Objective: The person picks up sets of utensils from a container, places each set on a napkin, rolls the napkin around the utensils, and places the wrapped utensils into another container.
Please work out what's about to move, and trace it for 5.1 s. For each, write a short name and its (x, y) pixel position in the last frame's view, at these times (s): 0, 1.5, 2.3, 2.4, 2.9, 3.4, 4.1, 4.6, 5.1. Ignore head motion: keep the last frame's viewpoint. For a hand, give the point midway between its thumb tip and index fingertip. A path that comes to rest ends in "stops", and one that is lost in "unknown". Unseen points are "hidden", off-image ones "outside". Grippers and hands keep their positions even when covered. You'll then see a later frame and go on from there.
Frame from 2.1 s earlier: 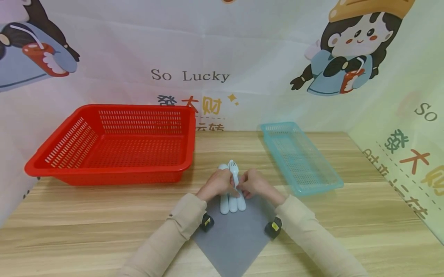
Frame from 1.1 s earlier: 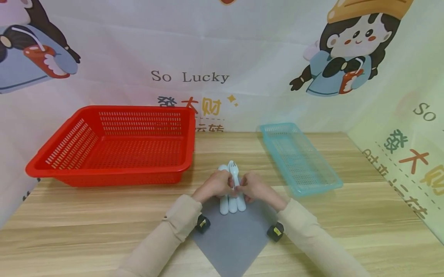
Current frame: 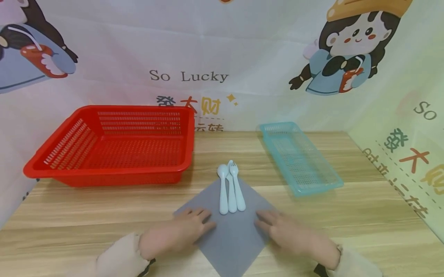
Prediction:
gray cloth napkin: (231, 225) (229, 223) (230, 221) (230, 221) (228, 218) (229, 208) (230, 195) stops
left hand: (203, 226) (202, 216) (200, 212) (199, 212) (198, 214) (200, 210) (197, 192) (218, 205) unknown
right hand: (256, 223) (249, 219) (250, 227) (248, 232) (247, 220) (251, 214) (254, 198) (249, 194) (248, 193)

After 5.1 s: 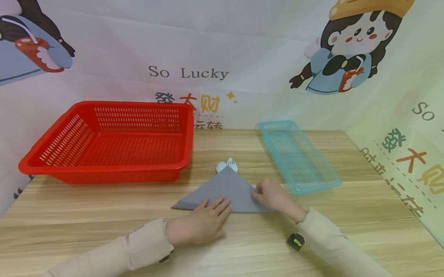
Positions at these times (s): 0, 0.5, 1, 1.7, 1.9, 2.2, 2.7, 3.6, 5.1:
right hand: (247, 191) (237, 195) (234, 208) (239, 209) (240, 209) (241, 209) (243, 211) (268, 212) (221, 206)

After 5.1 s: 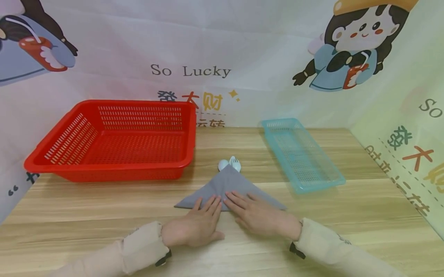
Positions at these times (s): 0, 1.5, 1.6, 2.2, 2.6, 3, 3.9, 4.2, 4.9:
left hand: (219, 213) (213, 208) (222, 212) (226, 214) (229, 204) (232, 205) (238, 208) stops
right hand: (223, 204) (224, 204) (225, 204) (237, 203) (242, 205) (243, 206) (244, 203) (244, 202) (254, 197)

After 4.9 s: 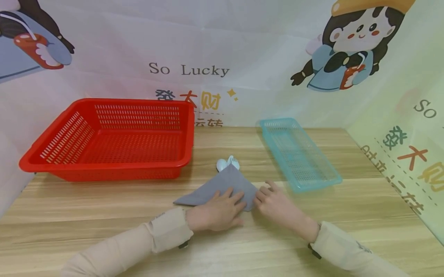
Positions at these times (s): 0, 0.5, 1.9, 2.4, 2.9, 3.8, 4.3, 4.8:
left hand: (239, 207) (238, 207) (222, 182) (219, 183) (216, 196) (217, 192) (226, 212) (227, 213)
right hand: (252, 196) (244, 192) (228, 191) (222, 189) (229, 194) (230, 203) (227, 202) (237, 204)

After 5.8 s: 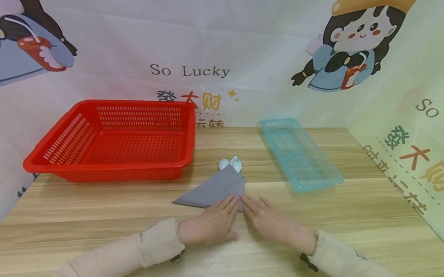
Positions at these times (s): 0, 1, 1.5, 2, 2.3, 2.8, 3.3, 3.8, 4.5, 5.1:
left hand: (233, 213) (231, 210) (227, 214) (226, 213) (223, 212) (216, 208) stops
right hand: (240, 206) (237, 205) (237, 209) (233, 203) (230, 202) (231, 202) (231, 201) (230, 204) (230, 206) (223, 200)

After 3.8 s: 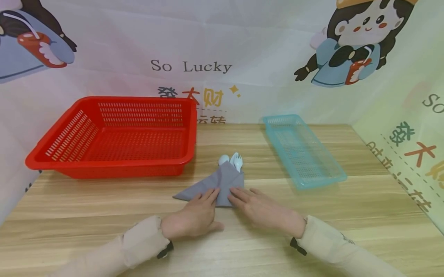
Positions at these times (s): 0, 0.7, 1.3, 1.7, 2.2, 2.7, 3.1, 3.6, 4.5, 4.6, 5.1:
left hand: (215, 206) (218, 207) (217, 207) (216, 207) (216, 207) (212, 201) (208, 198) stops
right hand: (232, 201) (232, 203) (225, 197) (220, 197) (219, 194) (221, 194) (220, 193) (222, 193) (223, 201) stops

